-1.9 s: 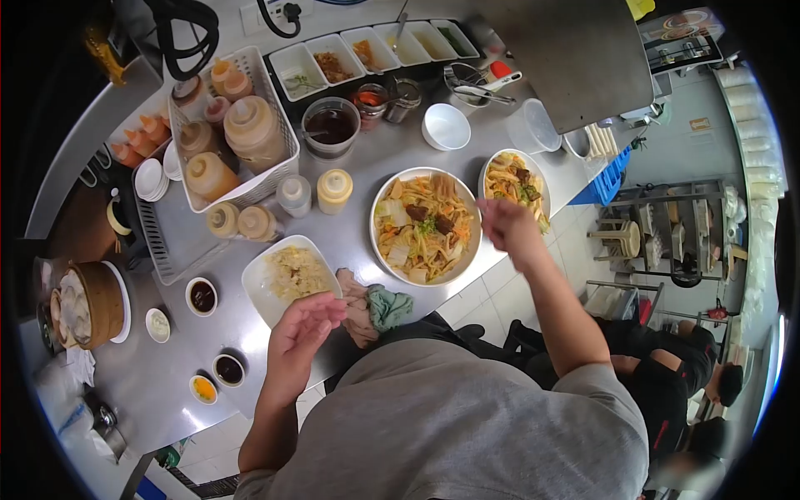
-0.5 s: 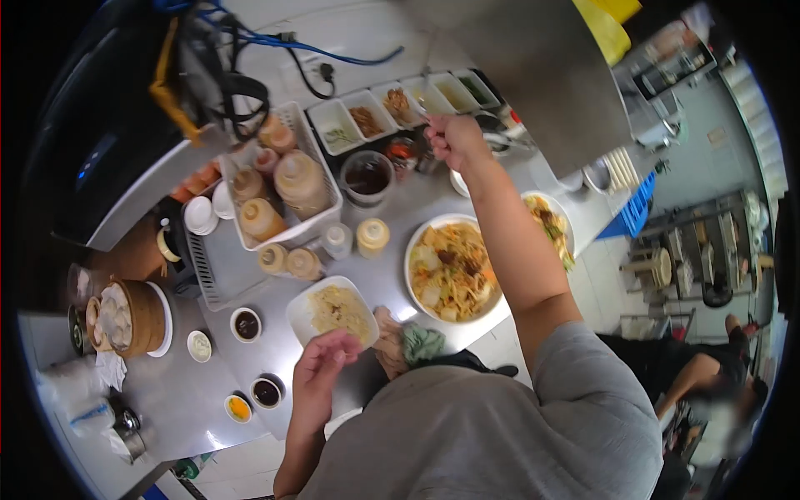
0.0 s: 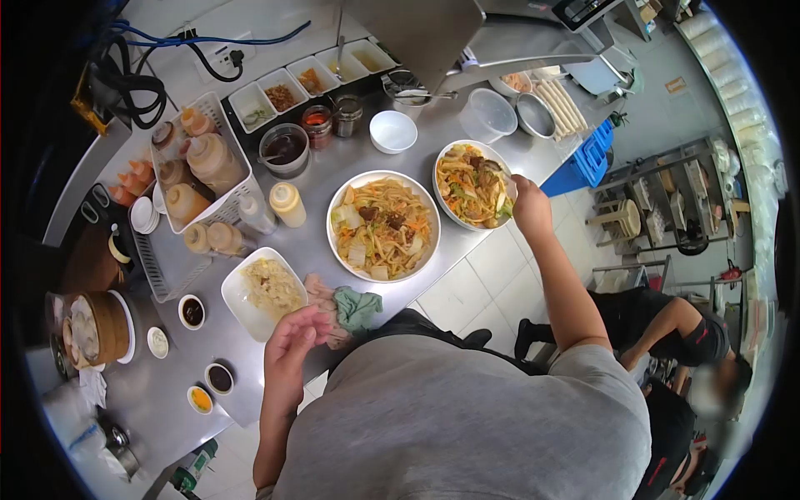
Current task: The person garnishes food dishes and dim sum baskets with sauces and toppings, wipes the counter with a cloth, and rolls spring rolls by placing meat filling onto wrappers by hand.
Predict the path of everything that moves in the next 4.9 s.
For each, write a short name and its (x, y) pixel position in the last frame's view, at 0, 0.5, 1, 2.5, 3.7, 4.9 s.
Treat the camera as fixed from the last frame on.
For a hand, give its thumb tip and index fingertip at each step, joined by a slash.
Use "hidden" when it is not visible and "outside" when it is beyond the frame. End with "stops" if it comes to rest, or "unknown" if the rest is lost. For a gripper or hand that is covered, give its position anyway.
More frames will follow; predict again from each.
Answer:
large white plate of noodles: (382, 226) (382, 226) (382, 226) (159, 416) (142, 416) (228, 472)
smaller white plate of noodles: (475, 185) (475, 185) (475, 185) (126, 428) (121, 417) (121, 417)
pink cloth: (322, 304) (322, 304) (322, 304) (322, 304) (322, 307) (295, 461)
green cloth: (356, 309) (356, 309) (356, 309) (356, 309) (356, 306) (297, 474)
left hand: (310, 331)/(316, 310) (356, 391)/(348, 373) (397, 334)/(379, 317) (147, 445)/(147, 436) (166, 440)/(161, 433) outside/(219, 480)
right hand: (518, 187)/(513, 171) (310, 94)/(312, 92) (459, 281)/(449, 277) (183, 424)/(182, 414) (316, 329)/(320, 310) (294, 487)/(285, 463)

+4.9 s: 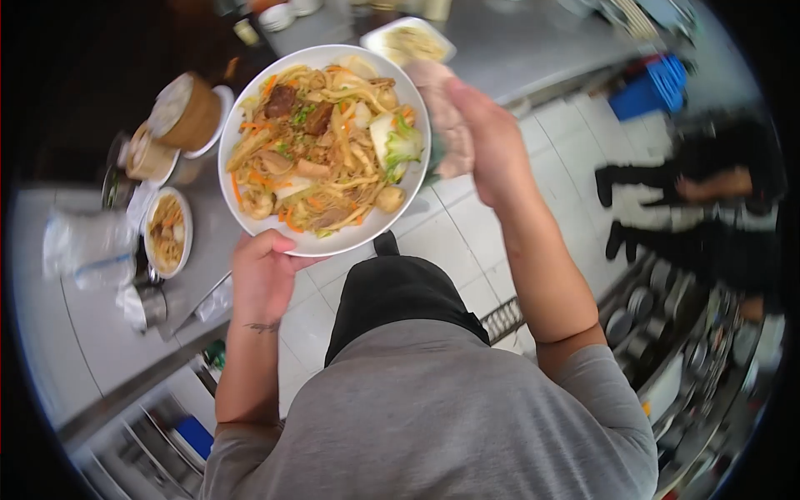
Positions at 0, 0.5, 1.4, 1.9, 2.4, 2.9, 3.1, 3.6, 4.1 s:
large white plate of noodles: (324, 150) (528, 196) (201, 196) (216, 179) stops
pink cloth: (444, 119) (507, 297) (457, 312) (462, 367) (525, 327) (531, 131) (533, 49) (602, 40) (577, 38)
green cloth: (435, 156) (488, 355) hidden hidden hidden hidden (535, 49) (622, 59) (589, 32)
left hand: (287, 238)/(291, 198) (473, 248)/(482, 218) (203, 243)/(203, 216) (225, 201)/(235, 186) (341, 172)/(354, 151) (525, 135)/(523, 125) (503, 64)/(492, 45) (542, 27)/(538, 23) (564, 31)/(553, 26)
right hand: (460, 86)/(441, 89) (531, 322)/(523, 312) (467, 314)/(468, 326) (462, 364)/(461, 373) (532, 318)/(525, 325) (553, 119)/(540, 115) (533, 58)/(532, 49) (600, 47)/(599, 44) (589, 50)/(577, 32)

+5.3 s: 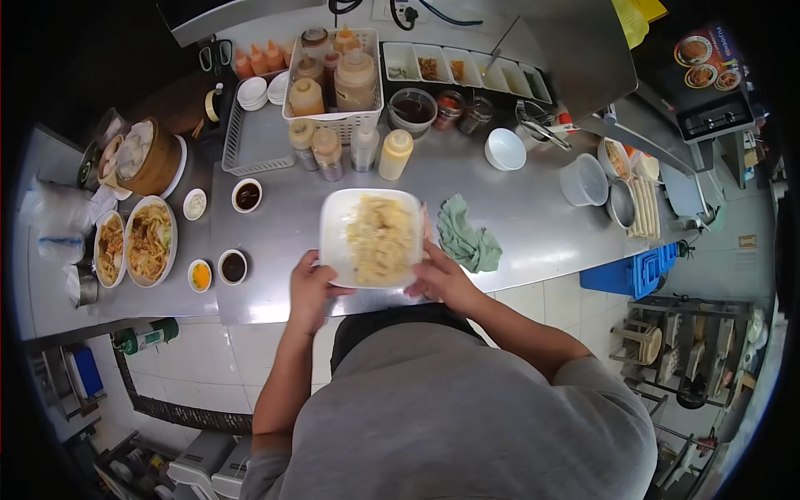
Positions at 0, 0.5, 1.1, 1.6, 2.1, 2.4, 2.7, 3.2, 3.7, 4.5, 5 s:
green cloth: (468, 236) (468, 236) (468, 236) (468, 236) (468, 236) (468, 236) (468, 236) (468, 236) (468, 236) (251, 189) (306, 272)
square white dish of pale food: (371, 237) (540, 95) (537, 79) stops
small cup of reddish-brown sauce: (248, 195) (248, 195) (248, 195) (242, 200) (242, 202) (202, 190) (192, 177) (194, 161) stops
small cup of dark soy sauce: (232, 266) (232, 266) (232, 266) (232, 266) (232, 266) (236, 267) (227, 259) (197, 210) (192, 180) stops
left hand: (333, 268)/(334, 252) (416, 251)/(410, 229) (246, 290)/(215, 277) (208, 209)/(197, 181) (211, 263)/(192, 218) (233, 285)/(220, 241) (224, 275)/(210, 231) (197, 228)/(178, 187) (199, 188)/(176, 159) (188, 221)/(169, 200) (250, 272)/(244, 250)
right hand: (416, 269)/(416, 243) (553, 118)/(546, 112) (563, 99)/(564, 98) (246, 212)/(219, 184) (238, 207)/(216, 186) (198, 194)/(179, 175) (187, 180)/(176, 168) (185, 159)/(178, 142) (231, 195)/(230, 175) (236, 226)/(230, 200) (326, 303)/(305, 288)

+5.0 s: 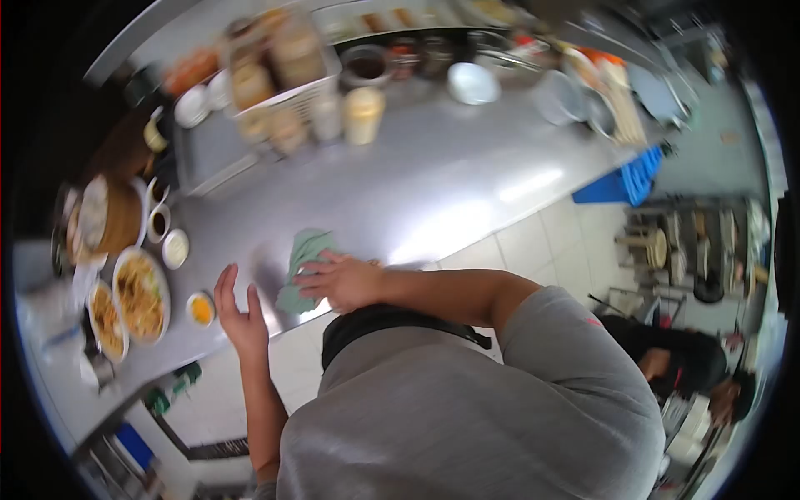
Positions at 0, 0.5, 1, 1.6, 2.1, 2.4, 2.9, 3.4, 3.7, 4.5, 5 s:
pink cloth: hidden (597, 203) (453, 185) stops
green cloth: (306, 266) (616, 191) (535, 160) (524, 141) stops
thin round spring roll wrapper: hidden hidden hidden hidden hidden hidden hidden hidden hidden (618, 36) (647, 48)
left hand: (249, 288)/(235, 267) (506, 245)/(507, 225) (528, 177)/(517, 162) (647, 177)/(642, 166) (648, 91)/(647, 87) (623, 77)/(622, 73) (623, 80)/(622, 74) (618, 68)/(613, 68) (625, 74)/(624, 74) (620, 22)/(615, 19) (654, 31)/(647, 26)
right hand: (337, 292)/(311, 284) (614, 199)/(608, 196) (589, 219)/(585, 206) (654, 201)/(652, 204) (624, 233)/(620, 234) (641, 193)/(638, 195) (657, 132)/(652, 130) (661, 151)/(657, 151) (664, 147)/(659, 146) (628, 82)/(627, 75) (632, 78)/(627, 67)

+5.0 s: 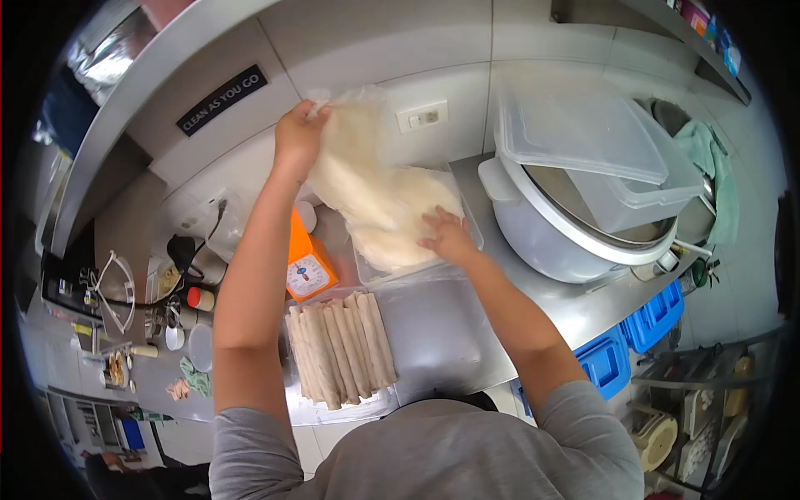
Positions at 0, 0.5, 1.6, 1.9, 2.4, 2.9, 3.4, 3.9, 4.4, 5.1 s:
thin round spring roll wrapper: (356, 169) (423, 319) (451, 359) (465, 362) (452, 329) (449, 335) (400, 243) (386, 340) (448, 306) (430, 351)
thin round spring roll wrapper: hidden hidden hidden hidden hidden (471, 324) (557, 366) (417, 209) (405, 210) (405, 210)
left hand: (329, 109)/(323, 111) (353, 259)/(370, 258) (453, 360)/(450, 356) (432, 332)/(429, 337) (470, 370)/(469, 356) (454, 340)/(455, 341) (338, 189)/(338, 188) (361, 264)/(370, 230) (375, 306)/(377, 290) (414, 379)/(417, 359)
right hand: (420, 244)/(426, 213) (477, 276)/(468, 265) (467, 362)/(467, 345) (481, 348)/(482, 328) (493, 334)/(499, 327) (484, 348)/(491, 328) (601, 337)/(593, 329) (451, 267)/(464, 211) (493, 311)/(484, 295) (462, 367)/(455, 345)

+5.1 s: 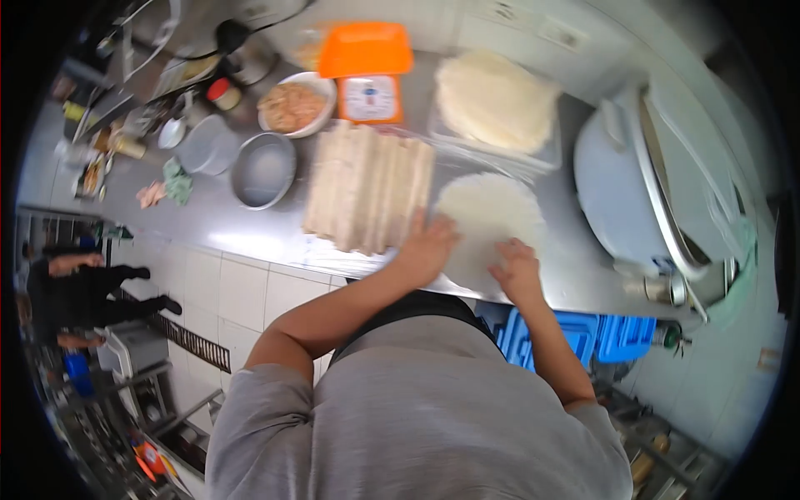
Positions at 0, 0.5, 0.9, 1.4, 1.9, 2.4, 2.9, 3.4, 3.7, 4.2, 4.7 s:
thin round spring roll wrapper: (489, 227) (366, 187) stops
portion of meat filling: hidden hidden (272, 105) (274, 106) (357, 41) (357, 48) (358, 49) (361, 49) (299, 42) (347, 47) (407, 53)
left hand: (440, 254)/(453, 235) (248, 250)/(250, 232) (214, 245)/(213, 229) (209, 232)/(208, 216) (256, 216)/(258, 198) (272, 229)/(272, 210) (244, 211)/(248, 192) (227, 205)/(231, 189) (222, 202)/(225, 186) (216, 209)/(220, 194) (244, 214)/(248, 198)
right hand: (493, 266)/(498, 239) (270, 118)/(274, 85) (263, 108)/(264, 104) (276, 115)/(268, 110) (337, 47)/(346, 39) (363, 43)/(358, 38) (361, 52)/(367, 37) (372, 33)/(372, 30) (284, 27)/(286, 8) (333, 37)/(342, 31) (397, 59)/(397, 45)

